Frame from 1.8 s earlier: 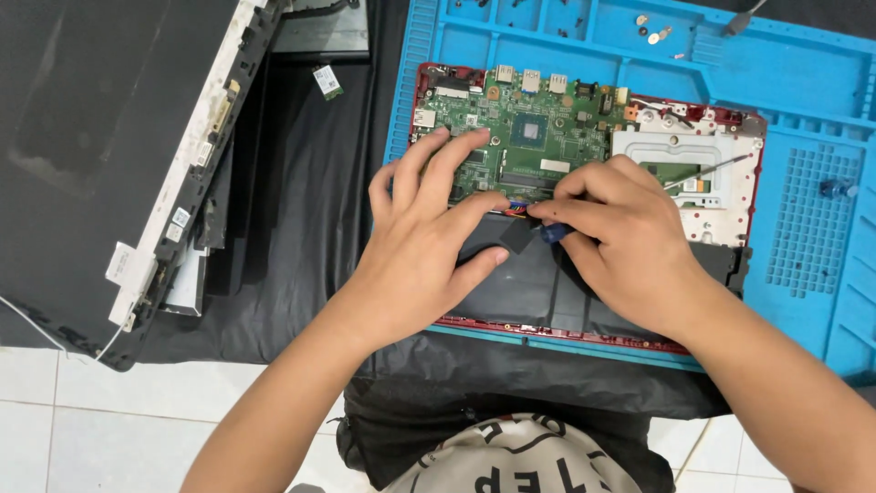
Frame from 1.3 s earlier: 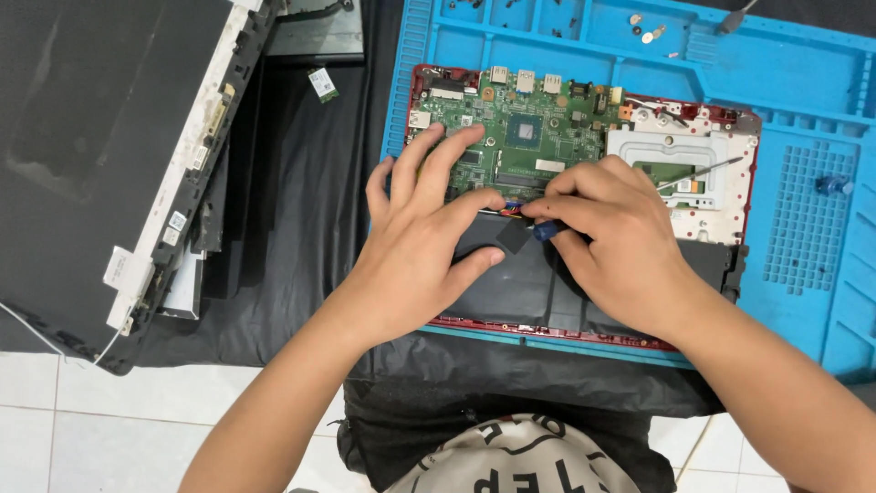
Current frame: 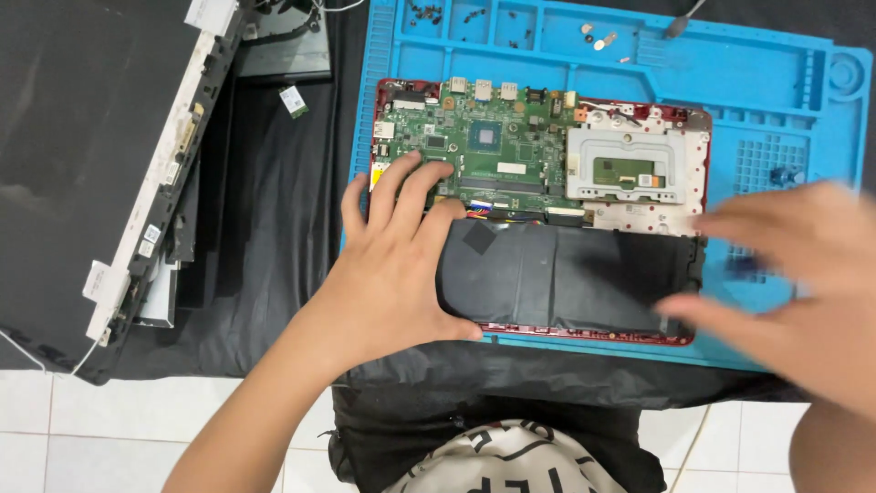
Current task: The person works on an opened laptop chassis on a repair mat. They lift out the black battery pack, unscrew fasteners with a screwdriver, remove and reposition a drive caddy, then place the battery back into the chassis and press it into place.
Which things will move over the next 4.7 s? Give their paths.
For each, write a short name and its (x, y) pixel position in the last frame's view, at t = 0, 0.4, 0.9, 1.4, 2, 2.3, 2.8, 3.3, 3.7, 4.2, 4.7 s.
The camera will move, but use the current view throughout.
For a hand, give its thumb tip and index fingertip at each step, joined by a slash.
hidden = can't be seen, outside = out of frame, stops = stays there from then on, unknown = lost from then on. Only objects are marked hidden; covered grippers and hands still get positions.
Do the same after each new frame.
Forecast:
black battery pack: (564, 278) (562, 268) (673, 155) (743, 83) (784, 128) stops
silver touchpad module with green circuit board: (626, 167) (626, 167) (626, 167) (630, 164) (567, 202) (546, 309) (573, 343) (561, 383) (576, 377) (564, 415) (569, 396)
screwdriver with black and blue handle: (750, 263) (771, 255) hidden hidden (727, 242) (779, 239) (760, 256) stops
left hand: (473, 334)/(456, 209) (475, 260)/(467, 218) (653, 94)/outside (618, 199)/(633, 113) (556, 234)/(564, 160) (539, 342)/(521, 266) (556, 387)/(559, 308) (544, 449)/(566, 349) (544, 412)/(534, 340) (581, 402)/(626, 338) (516, 374)/(523, 335)
right hand: (698, 297)/(727, 227) (700, 259)/(694, 219) unknown

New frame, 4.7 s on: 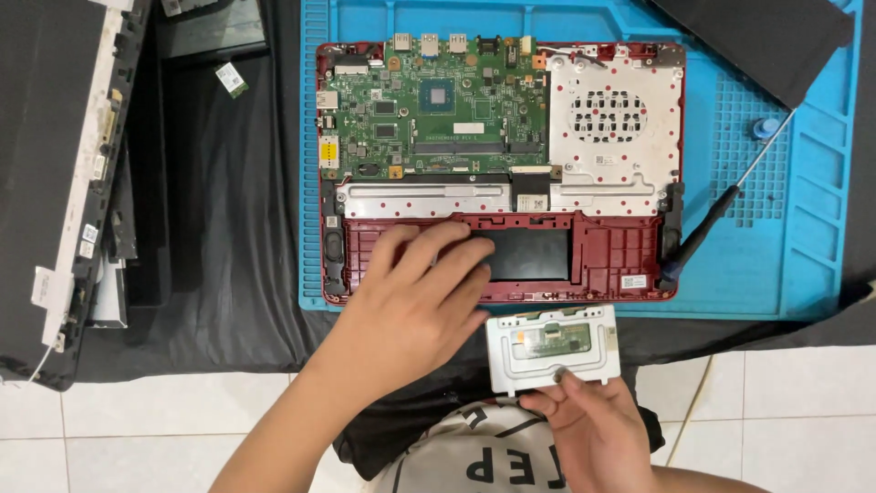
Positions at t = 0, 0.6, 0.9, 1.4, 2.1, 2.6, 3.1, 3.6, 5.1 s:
silver touchpad module with green circuit board: (553, 349) (528, 272) (515, 246) (518, 234) (508, 232) (519, 234) stops
left hand: (475, 317)/(476, 278) (481, 305)/(477, 266) (479, 305)/(471, 268) (473, 304)/(479, 277) (459, 295)/(472, 260) (456, 291)/(470, 254) (455, 292)/(468, 257) stops
right hand: (571, 372)/(551, 345) (537, 332)/(528, 299) (518, 312)/(505, 272) (538, 319)/(524, 310) (548, 289)/(520, 228) (545, 307)/(533, 246) (534, 312)/(514, 246) (534, 317)/(516, 244) (521, 328)/(514, 238)

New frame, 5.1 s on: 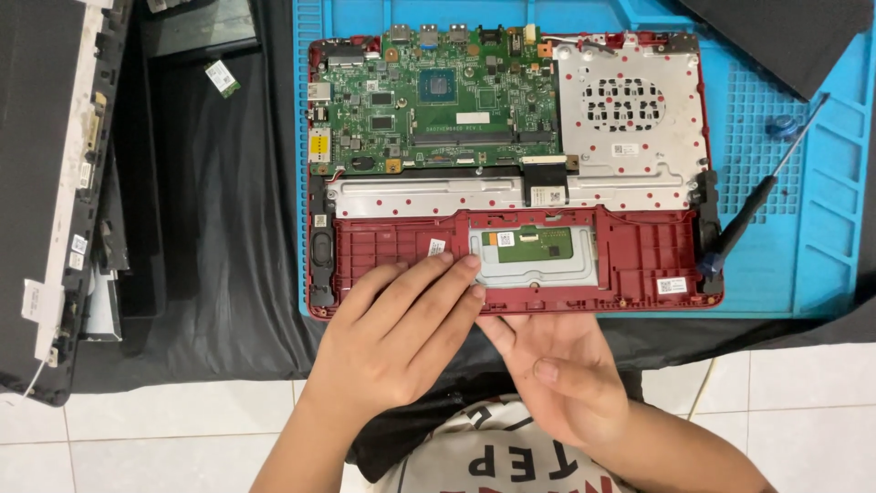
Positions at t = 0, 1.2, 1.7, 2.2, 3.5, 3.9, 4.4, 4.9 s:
silver touchpad module with green circuit board: (532, 252) (536, 254) (534, 257) (525, 269) (528, 272) (512, 274) (502, 271) (510, 270)
screwdriver with black and blue handle: (769, 181) (769, 181) (769, 181) (769, 181) (769, 181) (776, 207) outside outside
red laptop chassis with green motherboard: (511, 171) (515, 173) (514, 173) (506, 188) (504, 189) (491, 190) (482, 188) (490, 189)
small round blue cap: (782, 127) (782, 127) (782, 127) (782, 127) (782, 127) (782, 127) outside (874, 181)
left hand: (456, 319)/(470, 285) (449, 292)/(465, 266) (449, 335)/(459, 313) (495, 444)/(445, 315) (450, 353)/(516, 268) (468, 390)/(474, 285) (503, 445)/(430, 318) (528, 432)/(431, 312)
right hand: (539, 364)/(527, 254) (563, 323)/(546, 241) (585, 338)/(568, 295) (629, 384)/(572, 294) (708, 404)/(694, 378) (760, 233)/(726, 207) outside (824, 197)/(848, 193)

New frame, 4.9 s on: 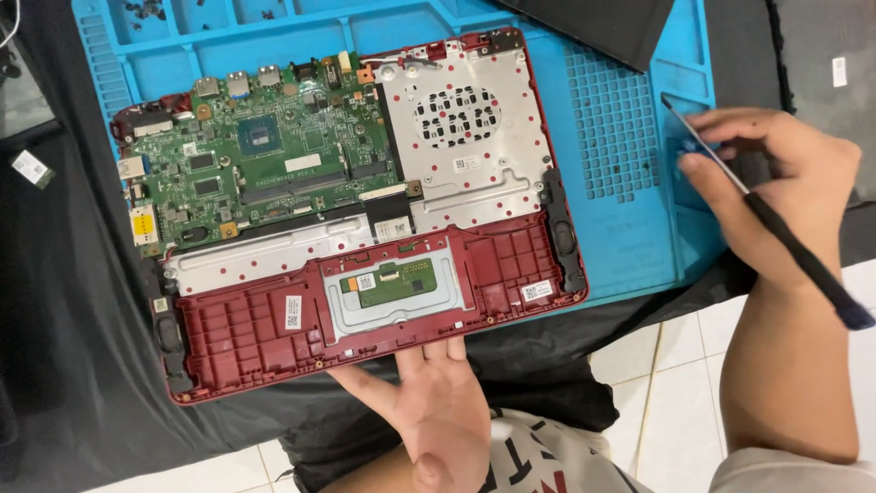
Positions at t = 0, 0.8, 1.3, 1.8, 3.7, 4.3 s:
screwdriver with black and blue handle: (756, 204) (673, 195) (682, 190) stops
left hand: (417, 467)/(324, 347) (416, 454)/(320, 349) (416, 445)/(321, 337) (426, 438)/(320, 344) unknown
right hand: (694, 152)/(714, 145) (704, 131)/(720, 119) (701, 138)/(712, 122) (711, 131)/(725, 138) (761, 113)/(762, 99) (698, 46)/(715, 30)

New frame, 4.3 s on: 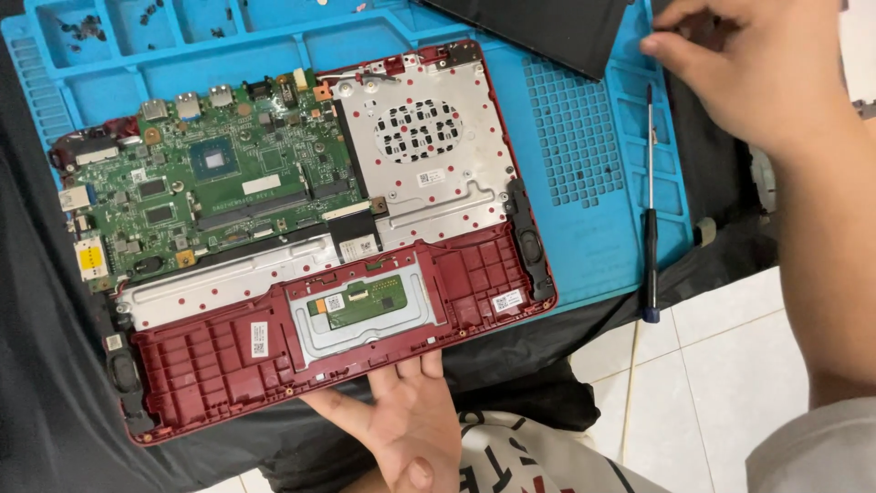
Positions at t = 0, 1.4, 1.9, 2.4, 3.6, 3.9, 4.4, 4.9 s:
silver touchpad module with green circuit board: hidden (370, 306) hidden hidden (380, 295) stops
screwdriver with black and blue handle: (650, 214) (799, 166) hidden hidden (585, 372) (570, 384) (553, 393) (575, 434)
red laptop chassis with green motherboard: hidden (319, 230) hidden hidden (329, 217) stops
right hand: (659, 54)/(674, 39) outside/(845, 177) unknown

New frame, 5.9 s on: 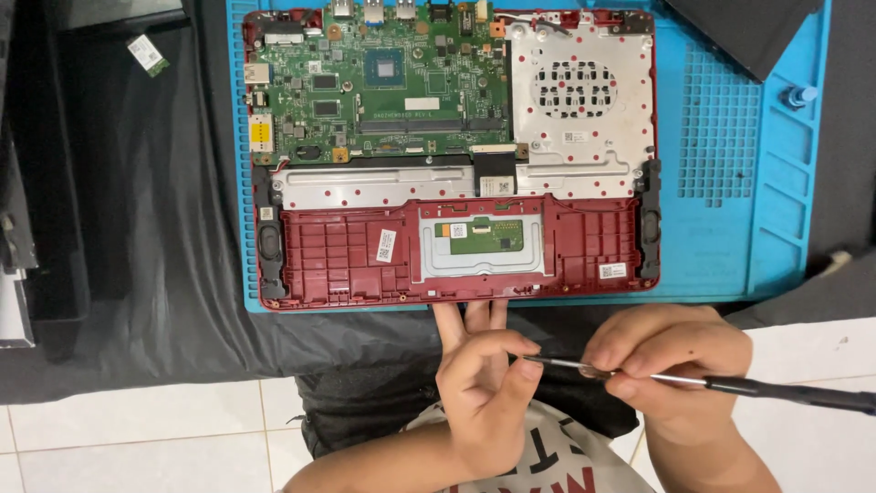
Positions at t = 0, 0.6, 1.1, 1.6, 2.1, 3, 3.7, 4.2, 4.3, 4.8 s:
silver touchpad module with green circuit board: (482, 242) (484, 243) (483, 243) (484, 242) (480, 242) (479, 235) (469, 228) (475, 228) (476, 233) (485, 234)
screwdriver with black and blue handle: (712, 383) (729, 373) (730, 372) (716, 366) (705, 342) (655, 146) (598, 129) (593, 140) (604, 138) (612, 142)
red laptop chassis with green motherboard: (454, 159) (457, 158) (456, 158) (457, 158) (450, 159) (444, 145) (433, 141) (438, 142) (440, 145) (448, 145)
left hand: (532, 359)/(531, 353) (530, 356)/(533, 353) (534, 356)/(533, 353) (546, 361)/(540, 346) (529, 352)/(529, 349) (503, 392)/(511, 347) (495, 398)/(498, 339) (485, 375)/(479, 307) (481, 370)/(479, 300) (462, 376)/(483, 305)
right hand: (613, 381)/(634, 371) (633, 370)/(647, 365) (628, 369)/(645, 366) (610, 363)/(631, 359) (786, 392)/(791, 313) (798, 102)/(746, 100) (681, 94)/(693, 68) (752, 98)/(734, 82) (770, 59)/(748, 53) (731, 88)/(730, 103)

